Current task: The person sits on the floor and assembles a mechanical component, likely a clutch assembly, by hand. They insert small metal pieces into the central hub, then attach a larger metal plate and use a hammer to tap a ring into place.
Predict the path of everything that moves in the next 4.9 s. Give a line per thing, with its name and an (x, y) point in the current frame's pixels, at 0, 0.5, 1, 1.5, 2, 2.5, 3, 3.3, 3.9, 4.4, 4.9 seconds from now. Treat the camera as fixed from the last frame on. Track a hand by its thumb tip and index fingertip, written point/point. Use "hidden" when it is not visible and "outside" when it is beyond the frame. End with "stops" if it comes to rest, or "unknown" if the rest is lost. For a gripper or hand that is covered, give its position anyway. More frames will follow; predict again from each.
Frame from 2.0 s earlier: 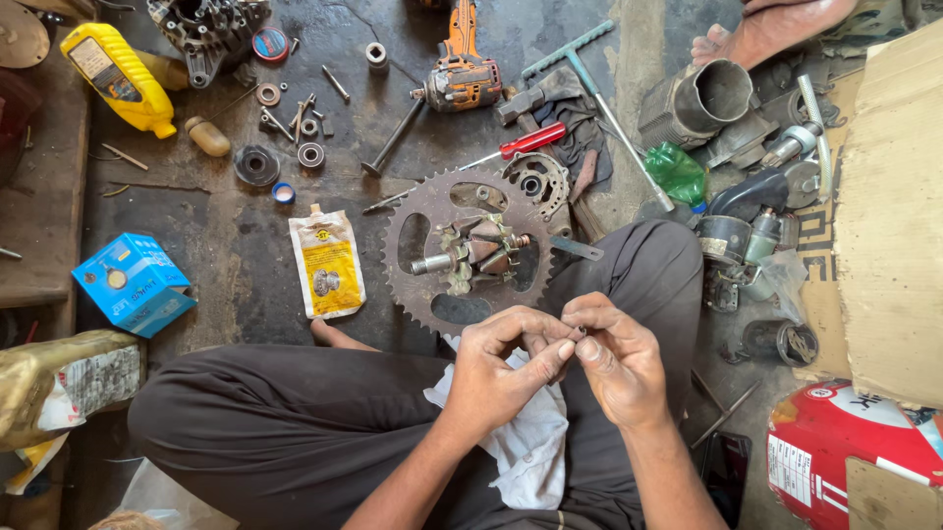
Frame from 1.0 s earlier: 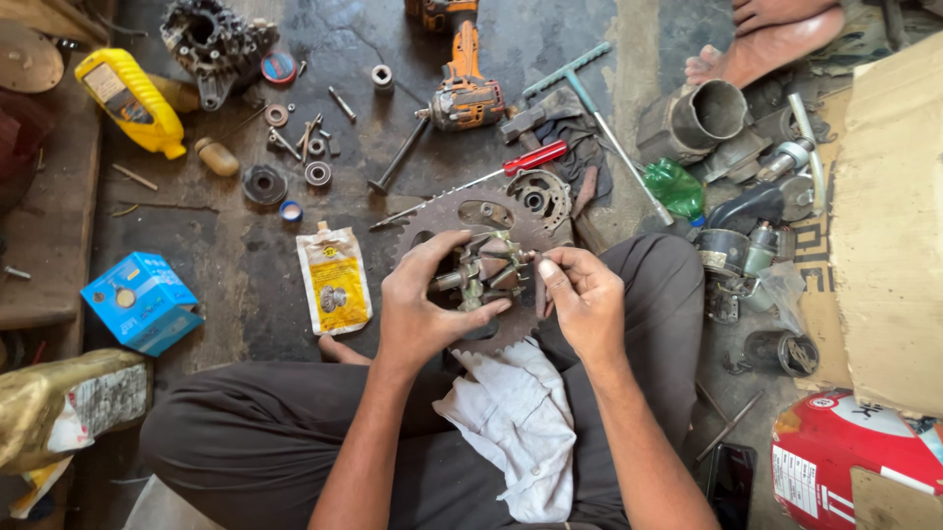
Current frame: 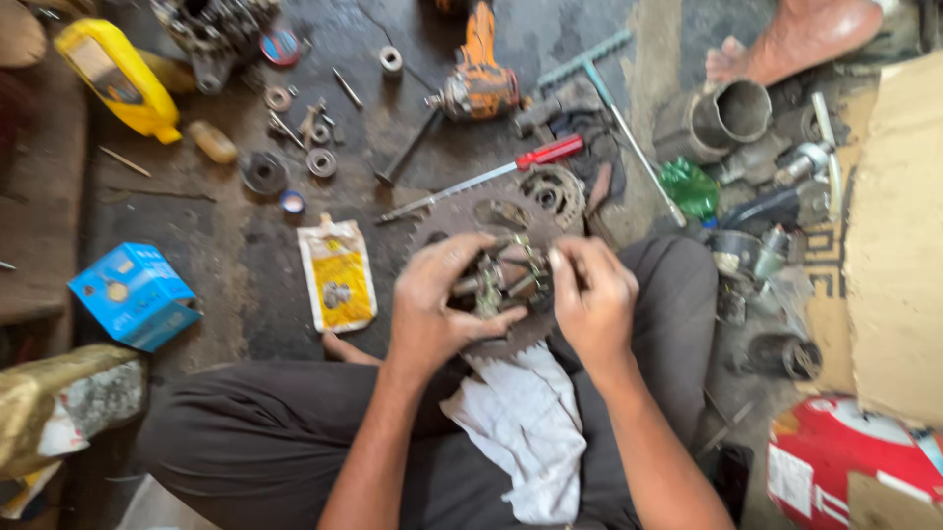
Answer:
small brown sandpaper strip: (569, 282) (577, 273) hidden hidden hidden hidden (579, 313) (555, 289) hidden hidden hidden
left hand: (518, 310)/(487, 237) (517, 309)/(483, 240) (523, 299)/(487, 236) (523, 300)/(487, 238) (524, 292)/(488, 231) (524, 298)/(490, 235) (523, 277)/(483, 241) (528, 267)/(478, 235) (510, 316)/(492, 230) stops
right hand: (553, 246)/(556, 244) (588, 268)/(584, 262) (561, 263)/(562, 258) (554, 257)/(556, 253) (552, 253)/(553, 244) (558, 258)/(560, 251) (591, 286)/(590, 276) (571, 271)/(569, 263) (556, 259)/(558, 250) (557, 253)/(555, 243) (565, 251)/(565, 242)

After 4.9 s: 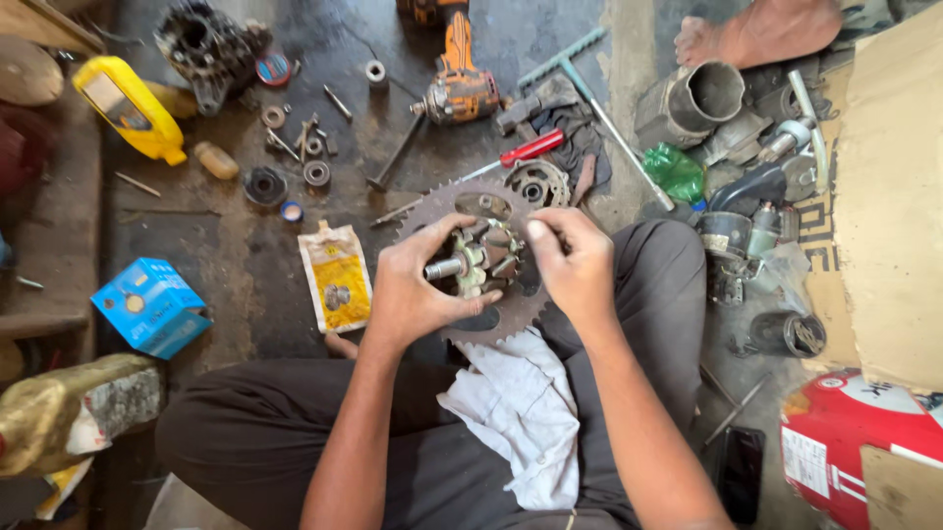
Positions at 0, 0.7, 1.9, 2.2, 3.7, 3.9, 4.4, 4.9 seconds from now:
small brown sandpaper strip: hidden (545, 256) (534, 270) (534, 278) hidden hidden (549, 277) (533, 263)
left hand: (491, 295)/(467, 218) (496, 284)/(458, 217) (505, 285)/(464, 221) (505, 285)/(464, 219) (507, 282)/(466, 219) (506, 281)/(466, 221) (503, 290)/(457, 206) (503, 289)/(466, 225)
right hand: (538, 228)/(538, 220) (553, 251)/(553, 232) (534, 246)/(534, 248) (534, 251)/(536, 246) (543, 255)/(547, 254) (540, 251)/(545, 247) (558, 260)/(555, 255) (539, 252)/(543, 246)

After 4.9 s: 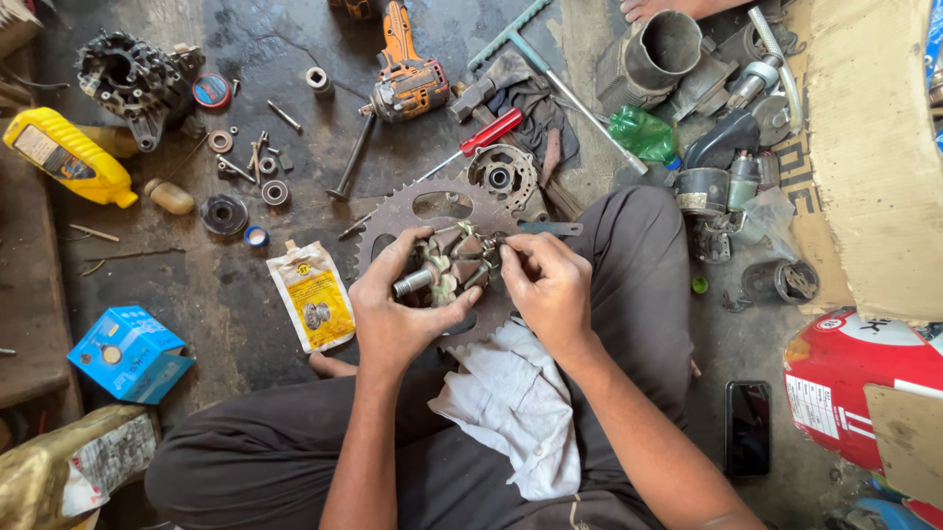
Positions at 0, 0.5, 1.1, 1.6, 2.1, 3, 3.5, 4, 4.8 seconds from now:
small brown sandpaper strip: (500, 259) hidden hidden hidden hidden hidden hidden (530, 251) (514, 264)
left hand: (472, 290)/(424, 231) (475, 293)/(424, 236) (456, 268)/(418, 223) (462, 261)/(420, 224) (465, 266)/(421, 226) (462, 261)/(422, 222) (464, 259)/(419, 221) (461, 265)/(405, 212) (467, 295)/(418, 219)
right hand: (505, 247)/(508, 240) (503, 237)/(509, 236) (499, 238)/(507, 231) (500, 240)/(506, 233) (500, 243)/(506, 236) (507, 242)/(515, 235) (503, 255)/(509, 246) (534, 250)/(534, 249) (513, 243)/(513, 240)

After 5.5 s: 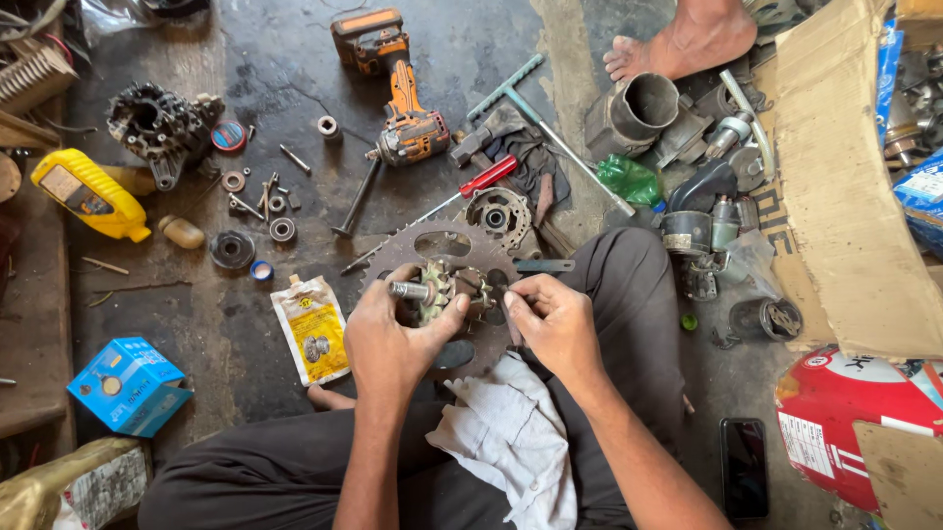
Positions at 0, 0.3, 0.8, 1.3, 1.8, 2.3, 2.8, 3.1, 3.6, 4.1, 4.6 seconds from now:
left hand: (461, 303)/(414, 269) (473, 305)/(412, 260) (468, 311)/(419, 265) (470, 314)/(421, 266) (472, 305)/(415, 271) (468, 302)/(410, 278) (475, 303)/(409, 278) (481, 334)/(412, 264) (479, 327)/(422, 272) (477, 325)/(420, 275) (481, 315)/(423, 280)
right hand: (508, 298)/(507, 298) (502, 306)/(505, 309) (498, 301)/(503, 303) (498, 299)/(503, 299) (494, 306)/(498, 306) (501, 296)/(505, 289) (497, 294)/(502, 292) (498, 298)/(506, 277) (515, 295)/(505, 292) (523, 295)/(515, 282) (515, 301)/(510, 295)

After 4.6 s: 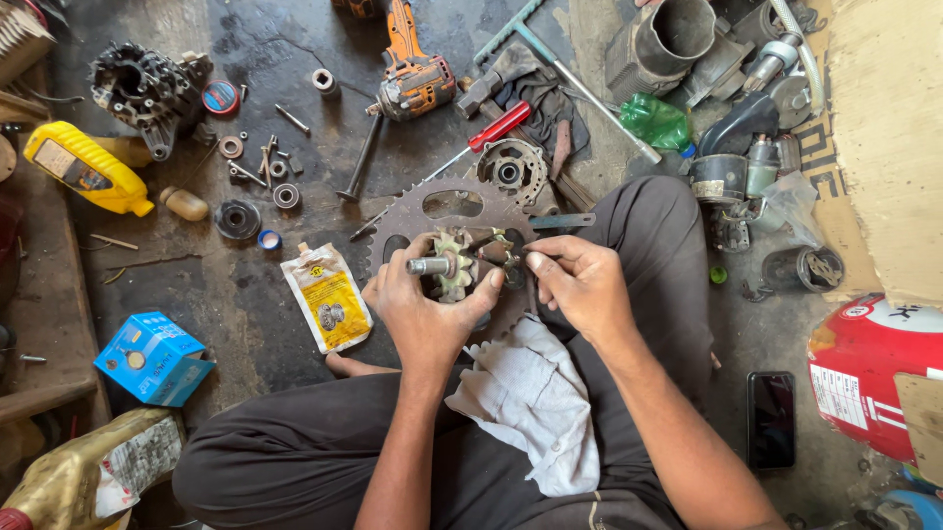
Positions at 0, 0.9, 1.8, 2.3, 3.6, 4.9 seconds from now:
metal claw-pole rotor with shaft: (467, 264) (466, 271) (461, 268) (456, 264) (458, 270) (455, 294)
small brown sandpaper strip: (530, 286) (520, 275) (518, 285) hidden hidden (539, 303)
left hand: (498, 277)/(434, 241) (503, 282)/(428, 236) (493, 286)/(430, 249) (492, 284)/(423, 253) (489, 294)/(428, 238) (485, 332)/(430, 263)
right hand: (533, 259)/(528, 252) (519, 249)/(520, 243) (519, 253)/(520, 251) (517, 256)/(519, 256) (519, 251)/(523, 249) (539, 283)/(536, 275)

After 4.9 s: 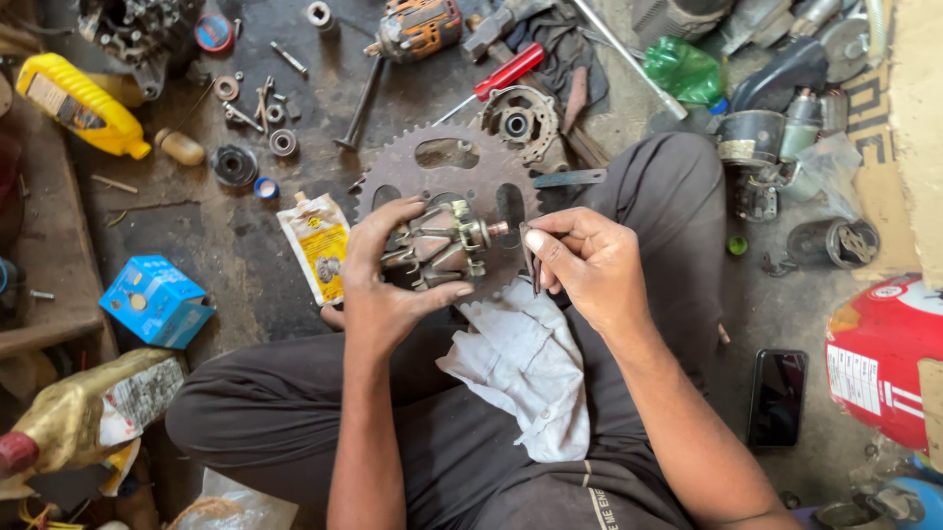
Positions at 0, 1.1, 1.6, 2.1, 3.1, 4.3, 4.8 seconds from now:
small brown sandpaper strip: (530, 261) hidden (515, 224) (514, 254) hidden (539, 228) hidden
left hand: (470, 287)/(414, 210) (466, 289)/(414, 219) (465, 291)/(419, 218) (466, 288)/(415, 209) (471, 295)/(431, 231) (461, 272)/(403, 191) (457, 284)/(409, 214)
right hand: (532, 239)/(530, 230) (484, 220)/(489, 218) (512, 190)/(512, 185) (507, 222)/(506, 218) (492, 222)/(495, 217) (537, 207)/(536, 206) (481, 214)/(486, 211)

